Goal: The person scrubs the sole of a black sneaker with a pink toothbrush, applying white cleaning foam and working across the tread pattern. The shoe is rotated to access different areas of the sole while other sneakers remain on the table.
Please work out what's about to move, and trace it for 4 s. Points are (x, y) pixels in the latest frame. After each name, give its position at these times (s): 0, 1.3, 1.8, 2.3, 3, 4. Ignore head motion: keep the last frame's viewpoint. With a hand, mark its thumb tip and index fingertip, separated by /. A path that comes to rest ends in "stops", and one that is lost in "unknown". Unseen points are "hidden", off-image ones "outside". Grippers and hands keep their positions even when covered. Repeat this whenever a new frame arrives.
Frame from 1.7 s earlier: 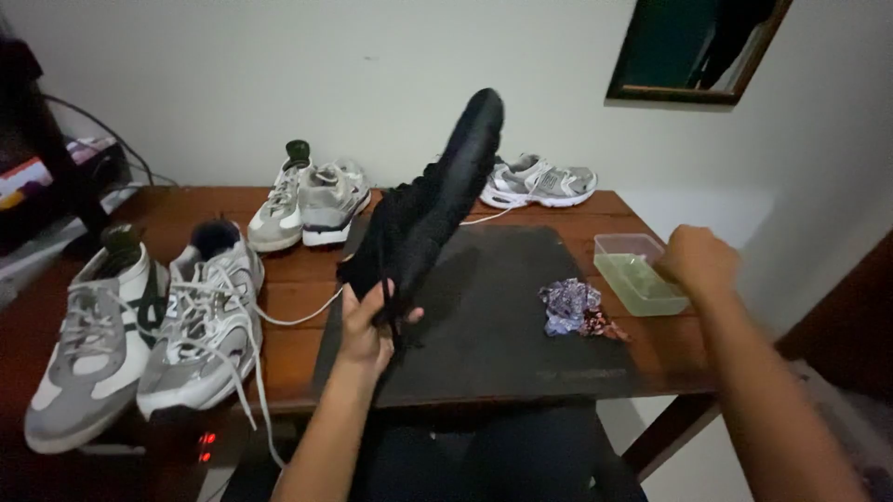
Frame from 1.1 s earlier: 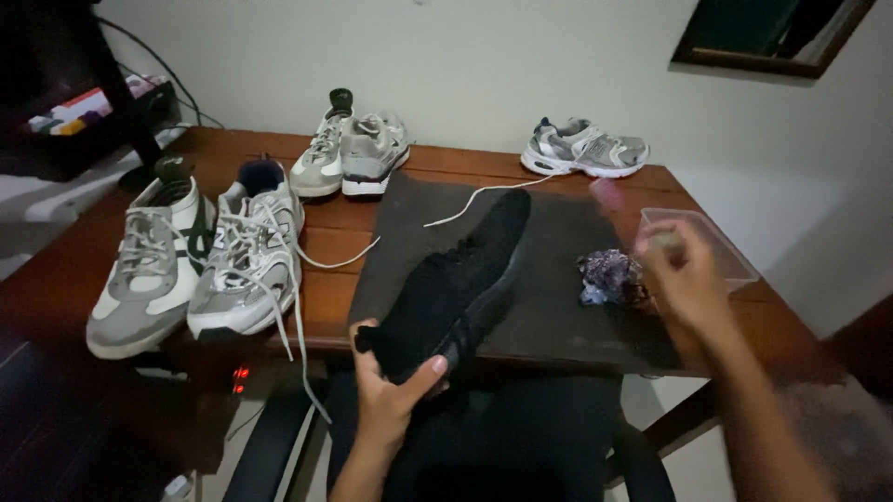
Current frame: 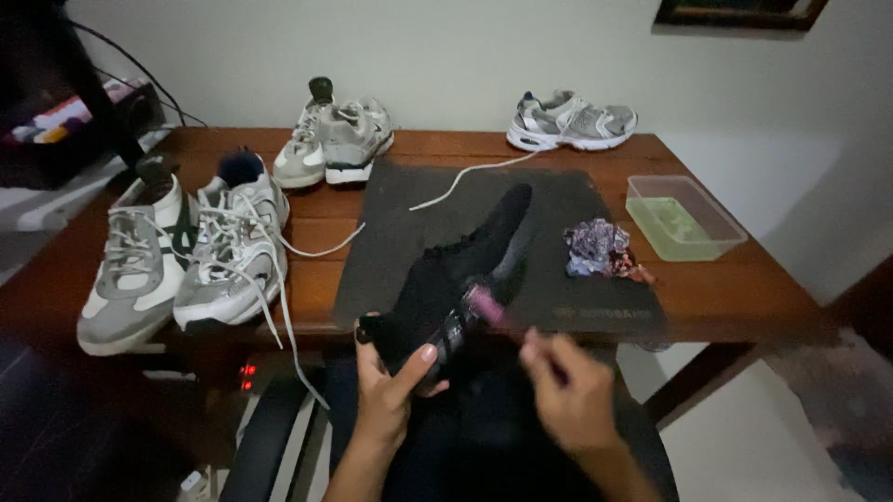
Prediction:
black sneaker: (449, 283) (455, 281) (453, 283) (446, 271) (456, 269) (433, 270)
pink toothbrush: (516, 330) (520, 331) (488, 360) (504, 340) (474, 372) (491, 347)
left hand: (426, 345)/(375, 306) (428, 349)/(382, 308) (422, 345)/(389, 310) (414, 344)/(389, 311) (455, 373)/(393, 310) (397, 340)/(374, 309)
right hand: (529, 354)/(522, 353) (532, 348)/(527, 355) (500, 382)/(495, 367) (513, 359)/(507, 366) (491, 391)/(483, 385) (511, 369)/(500, 360)

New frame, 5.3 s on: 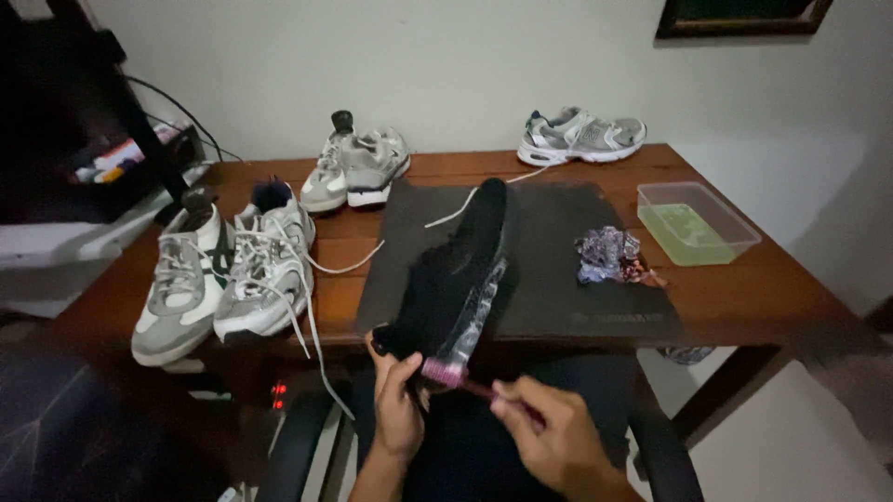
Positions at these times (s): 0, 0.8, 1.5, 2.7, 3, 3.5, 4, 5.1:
black sneaker: (449, 283) (450, 287) (446, 280) (454, 283) (444, 302) (450, 328) (411, 316) (450, 338)
pink toothbrush: (481, 390) (497, 364) (480, 395) (514, 350) (537, 328) (575, 303) (511, 403) (509, 397)
left hand: (417, 355)/(390, 317) (412, 354)/(396, 325) (408, 356)/(387, 320) (406, 354)/(390, 327) (387, 343)/(381, 351) (301, 358)/(351, 331) (426, 362)/(431, 332) (428, 372)/(439, 310)
right hand: (499, 408)/(488, 398) (512, 382)/(503, 389) (502, 409)/(495, 419) (528, 371)/(523, 368) (536, 365)/(543, 331) (524, 362)/(546, 308) (501, 415)/(502, 357) (534, 397)/(529, 415)

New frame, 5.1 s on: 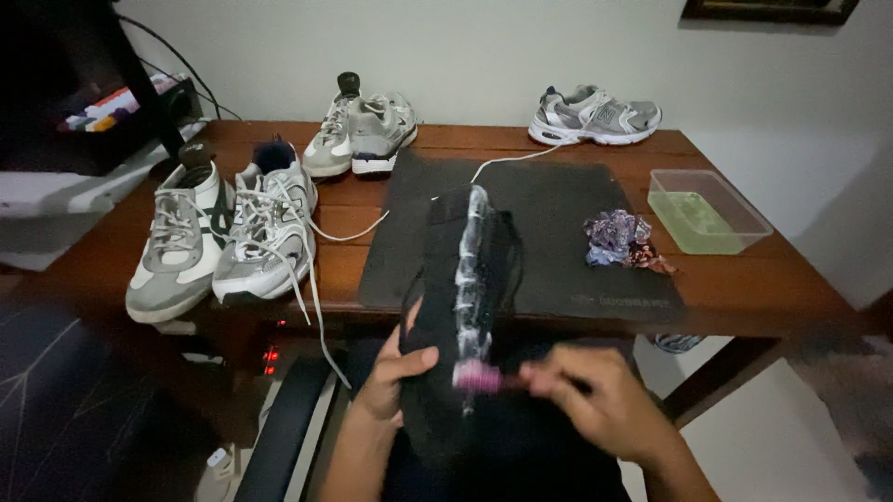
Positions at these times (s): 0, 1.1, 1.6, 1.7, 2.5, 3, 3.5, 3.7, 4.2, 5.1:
black sneaker: (458, 318) (446, 313) (444, 310) (440, 312) (422, 301) (418, 299) (465, 317) (463, 321) (469, 324) (457, 308)
pink toothbrush: (516, 381) (502, 411) (501, 412) (499, 432) (496, 402) (500, 420) (528, 368) (523, 384) (528, 406) (532, 388)
left hand: (434, 351)/(446, 288) (420, 331)/(441, 308) (415, 320)/(441, 311) (410, 320)/(435, 315) (395, 313)/(427, 293) (394, 312)/(424, 295) (436, 348)/(451, 304) (433, 355)/(445, 311) (447, 361)/(455, 288) (440, 345)/(430, 284)
right hand: (543, 382)/(535, 400) (529, 406)/(523, 420) (524, 403)/(526, 424) (524, 422)/(512, 429) (514, 398)/(502, 394) (524, 413)/(513, 414) (543, 370)/(533, 373) (542, 381)/(540, 396) (544, 400)/(543, 415) (543, 381)/(549, 399)

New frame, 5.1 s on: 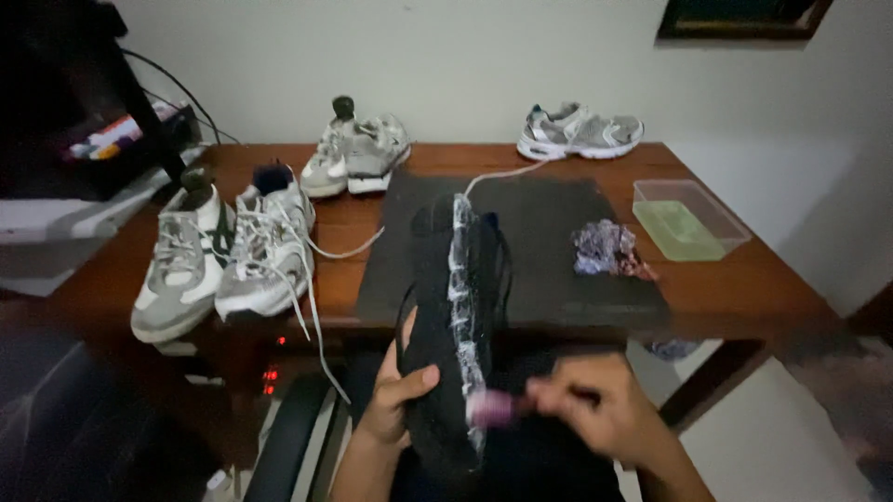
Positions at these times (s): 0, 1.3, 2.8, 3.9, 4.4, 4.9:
black sneaker: (451, 328) (422, 319) (410, 316) (376, 397) (333, 380) (300, 367)
pink toothbrush: (526, 404) (516, 416) (509, 396) (534, 294) (509, 351) (511, 356)
left hand: (435, 366)/(424, 305) (417, 347)/(410, 293) (387, 329)/(406, 307) unknown
right hand: (536, 397)/(542, 416) (535, 411)/(530, 418) (521, 398)/(515, 390) (526, 328)/(509, 311) (526, 363)/(505, 373) (528, 362)/(507, 370)

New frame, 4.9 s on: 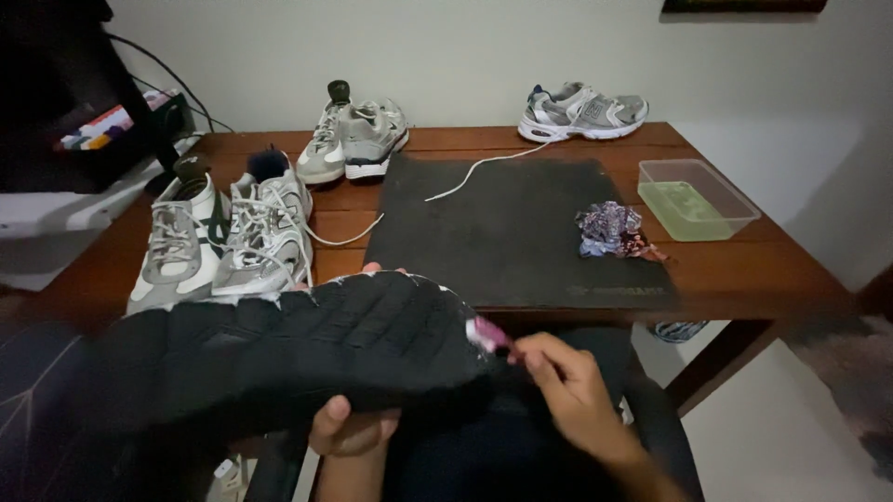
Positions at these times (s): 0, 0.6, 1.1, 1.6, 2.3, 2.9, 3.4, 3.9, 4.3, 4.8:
black sneaker: (293, 363) (335, 322) (382, 333) (445, 368) (465, 354) (469, 356) (456, 355) (452, 357) (451, 356) (433, 350)
pink toothbrush: (511, 350) (711, 216) (727, 217) (670, 176) (555, 255) (553, 282) (534, 360) (542, 330) (505, 425) (528, 367)
left hand: outside/(364, 478) (324, 342)/(376, 279) (410, 351)/(419, 300) (453, 362)/(488, 348) (474, 376)/(499, 359) (468, 380)/(452, 339) (457, 379)/(496, 364) (436, 374)/(499, 345) (436, 378)/(495, 348) (437, 380)/(471, 340)
right hand: (528, 357)/(507, 365) (690, 221)/(687, 216) (741, 212)/(754, 201) (678, 191)/(686, 179) (585, 287)/(595, 295) (583, 311)/(590, 316) (577, 358)/(575, 362) (561, 357)/(575, 372) (541, 412)/(542, 427) (547, 391)/(558, 408)

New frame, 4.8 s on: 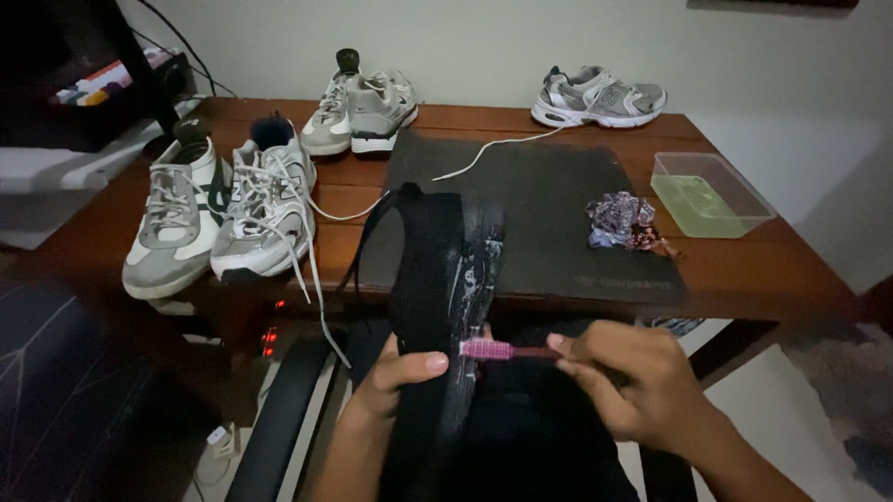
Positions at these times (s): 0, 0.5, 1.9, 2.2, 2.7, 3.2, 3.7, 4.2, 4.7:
black sneaker: (440, 328) (445, 331) (427, 314) (422, 315) (416, 317) (413, 325) (409, 323) (410, 328) (442, 330)
pink toothbrush: (537, 351) (515, 430) (524, 387) (519, 392) (507, 426) (493, 449) (502, 416) (489, 451) (514, 373)
left hand: (442, 358)/(478, 320) (453, 361)/(468, 296) (444, 327)/(445, 275) (436, 316)/(463, 312) (424, 302)/(457, 301) (414, 292)/(451, 291) (410, 281)/(446, 279) (405, 283)/(447, 288) (441, 317)/(486, 298)
right hand: (556, 377)/(565, 394) (559, 418)/(543, 412) (550, 406)/(554, 416) (548, 407)/(552, 423) (537, 421)/(546, 432) (520, 431)/(536, 446) (530, 414)/(529, 418) (514, 444)/(507, 429) (532, 386)/(525, 384)

